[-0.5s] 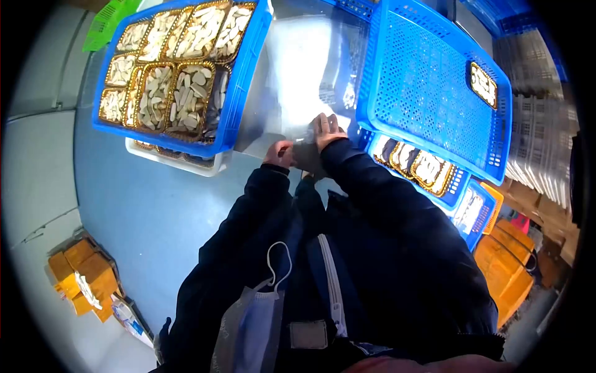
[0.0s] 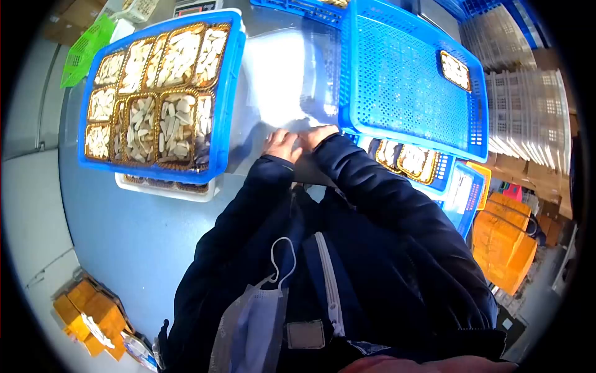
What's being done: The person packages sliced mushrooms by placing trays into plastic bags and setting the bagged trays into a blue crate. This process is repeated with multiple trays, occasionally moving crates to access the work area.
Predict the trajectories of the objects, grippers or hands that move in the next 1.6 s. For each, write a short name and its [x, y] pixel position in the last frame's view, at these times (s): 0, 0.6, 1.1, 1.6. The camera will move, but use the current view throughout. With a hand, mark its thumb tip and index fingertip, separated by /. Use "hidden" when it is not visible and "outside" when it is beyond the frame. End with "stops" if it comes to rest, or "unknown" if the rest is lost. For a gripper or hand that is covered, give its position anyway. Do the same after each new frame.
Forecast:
clear plastic bag: [291, 121] [292, 132] [282, 131] [293, 118]
left hand: [299, 147]/[295, 136] [271, 153]/[268, 139] [254, 145]/[247, 142] [268, 128]/[262, 120]
right hand: [303, 140]/[304, 137] [319, 164]/[308, 156] [454, 80]/[450, 83] [449, 84]/[447, 85]

